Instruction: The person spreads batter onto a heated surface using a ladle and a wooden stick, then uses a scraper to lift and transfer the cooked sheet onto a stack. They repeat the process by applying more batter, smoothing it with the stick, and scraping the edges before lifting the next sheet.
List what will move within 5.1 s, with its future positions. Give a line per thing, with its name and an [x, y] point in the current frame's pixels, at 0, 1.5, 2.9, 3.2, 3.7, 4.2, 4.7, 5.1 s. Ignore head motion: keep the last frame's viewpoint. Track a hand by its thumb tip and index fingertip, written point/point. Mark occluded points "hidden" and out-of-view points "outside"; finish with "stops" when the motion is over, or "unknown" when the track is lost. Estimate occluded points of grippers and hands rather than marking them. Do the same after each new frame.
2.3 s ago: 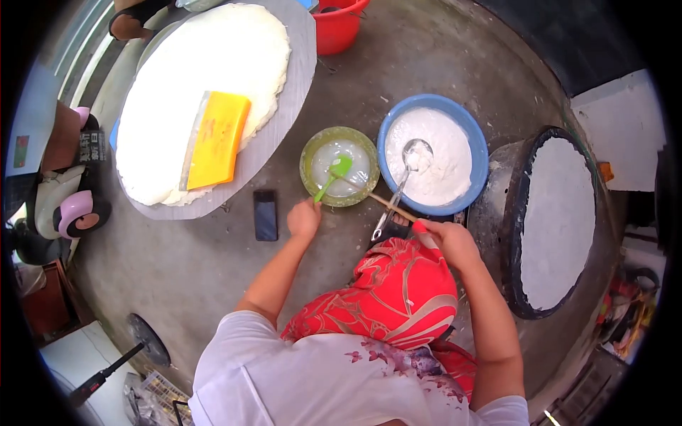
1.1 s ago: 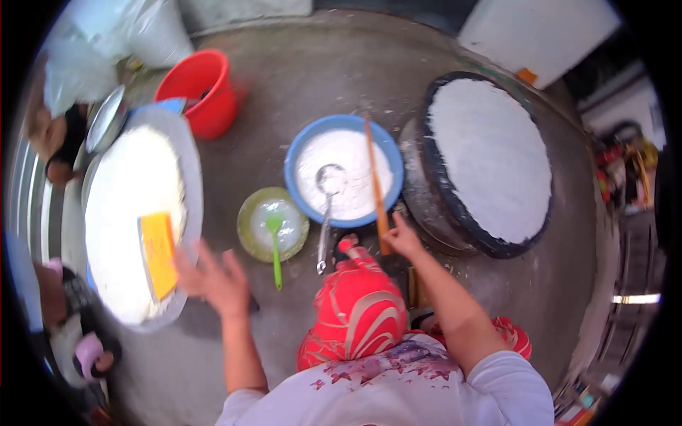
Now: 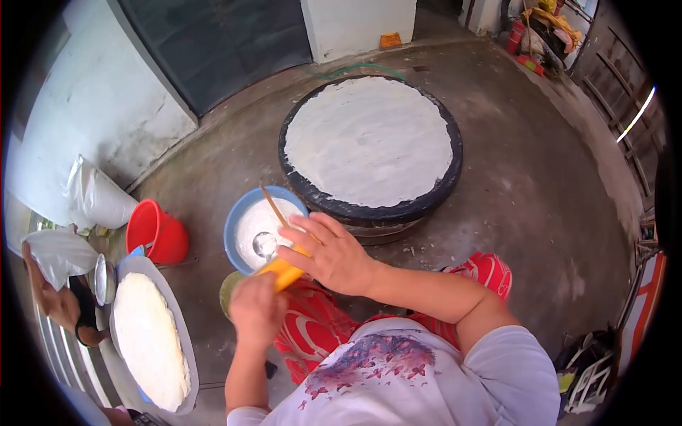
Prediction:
orange scraper with metal blade: [280, 271] [383, 69] [473, 155] [427, 206] [375, 262] [360, 272] [361, 273] [366, 256]
thin round cooked pancake sheet: [369, 141] [369, 141] [369, 141] [369, 141] [369, 138] [374, 116] [375, 143] [359, 165]
left hand: [275, 295]/[272, 274] [282, 243]/[270, 233] [281, 289]/[271, 273] [287, 284]/[278, 266] [376, 212]/[378, 185] [368, 145]/[366, 145] [362, 212]/[360, 202] [298, 195]/[294, 200]
right hand: [303, 265]/[296, 251] [398, 66]/[395, 55] [477, 157]/[486, 153] [433, 210]/[444, 201] [393, 267]/[387, 256] [386, 274]/[383, 271] [388, 277]/[386, 271] [395, 267]/[388, 256]

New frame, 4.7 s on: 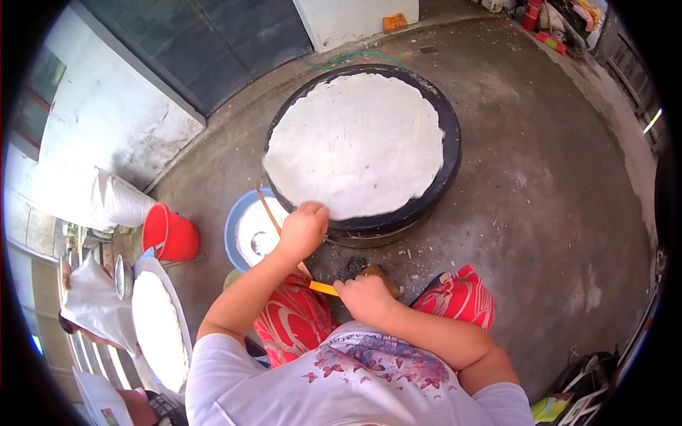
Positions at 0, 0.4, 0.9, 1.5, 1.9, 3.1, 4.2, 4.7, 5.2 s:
orange scraper with metal blade: [324, 288] [326, 273] [339, 225] [130, 225] [159, 316] [260, 214] [219, 241] [201, 290] [208, 292]
thin round cooked pancake sheet: [354, 145] [351, 163] [234, 164] [138, 229] [131, 311] [170, 342] stops
left hand: [326, 225]/[324, 215] [282, 200]/[279, 205] [137, 144]/[141, 140] [75, 267]/[72, 259] [121, 377]/[112, 370] [202, 349]/[208, 344] [223, 354]/[219, 341] [180, 352]/[170, 348] [183, 361]/[176, 362]
right hand: [347, 295]/[346, 289] [351, 288]/[346, 275] [338, 171]/[346, 147] [95, 196]/[92, 193] [128, 296]/[121, 294] [238, 200]/[240, 192] [217, 237]/[217, 239] [201, 292]/[201, 283] [208, 292]/[208, 285]

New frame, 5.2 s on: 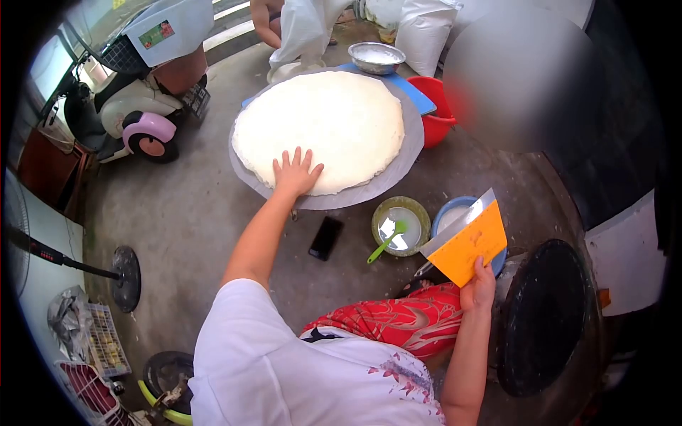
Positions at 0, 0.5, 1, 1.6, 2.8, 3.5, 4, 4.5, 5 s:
long wooden spreading stick: [489, 262] [489, 262] [489, 262] [489, 262] [521, 268] [540, 297] [538, 304] [534, 305] [544, 300]
orange scraper with metal blade: [467, 240] [454, 216] [439, 192] [340, 149] stops
metal ladle: [425, 268] [425, 268] [425, 268] [425, 268] [451, 252] [462, 245] [467, 256] [460, 234] [478, 259]
left hand: [320, 168]/[307, 151] [323, 166]/[308, 148] [415, 206]/[417, 204] [349, 177]/[347, 174] [436, 260]/[433, 267] [442, 248]/[439, 247] [448, 257]/[443, 256] [440, 240]/[437, 239] [462, 257]/[463, 267]

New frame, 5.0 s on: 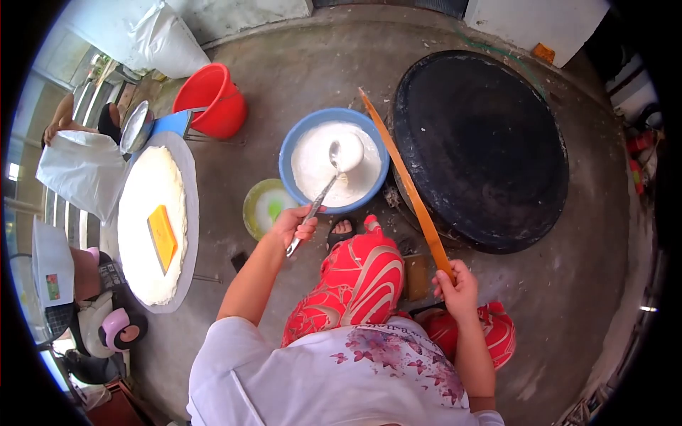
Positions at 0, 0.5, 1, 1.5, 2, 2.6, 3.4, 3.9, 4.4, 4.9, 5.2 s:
long wooden spreading stick: [409, 184] [426, 179] [443, 182] [437, 188] [431, 189] [455, 184] [487, 131] [492, 129] [499, 129] [485, 104] [480, 99]
metal ladle: [325, 191] [292, 154] [293, 148] [294, 168] [289, 159] [308, 138] [409, 121] [403, 114] [415, 89] [400, 58] [353, 120]
left hand: [309, 205]/[322, 210] [270, 191]/[288, 191] [269, 186]/[291, 183] [276, 199]/[293, 198] [267, 198]/[287, 195] [286, 165]/[306, 166] [416, 142]/[422, 135] [415, 148]/[407, 133] [419, 105]/[426, 104] [403, 72]/[428, 64] [349, 142]/[368, 132]
right hand: [440, 272]/[441, 270] [455, 270]/[451, 260] [460, 278]/[466, 267] [455, 275]/[460, 262] [453, 277]/[457, 270] [470, 272]/[473, 255] [489, 208]/[491, 182] [490, 201]/[492, 177] [500, 217]/[502, 191] [483, 174]/[487, 150] [482, 165]/[485, 142]

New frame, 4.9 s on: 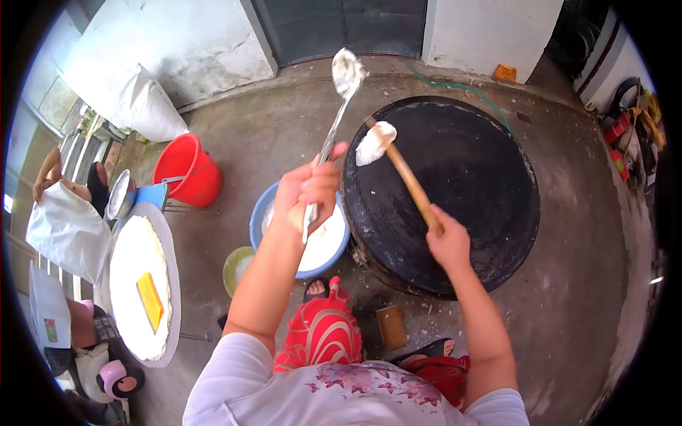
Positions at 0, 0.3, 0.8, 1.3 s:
long wooden spreading stick: [405, 174] [404, 168] [409, 162] [439, 156]
metal ladle: [331, 133] [302, 194] [293, 257] [294, 255]
left hand: [321, 158]/[344, 145] [292, 222]/[308, 211] [287, 272]/[297, 264] [288, 271]/[297, 265]
right hand: [433, 229]/[434, 205] [432, 219]/[432, 197] [438, 219]/[438, 199] [448, 198]/[455, 179]

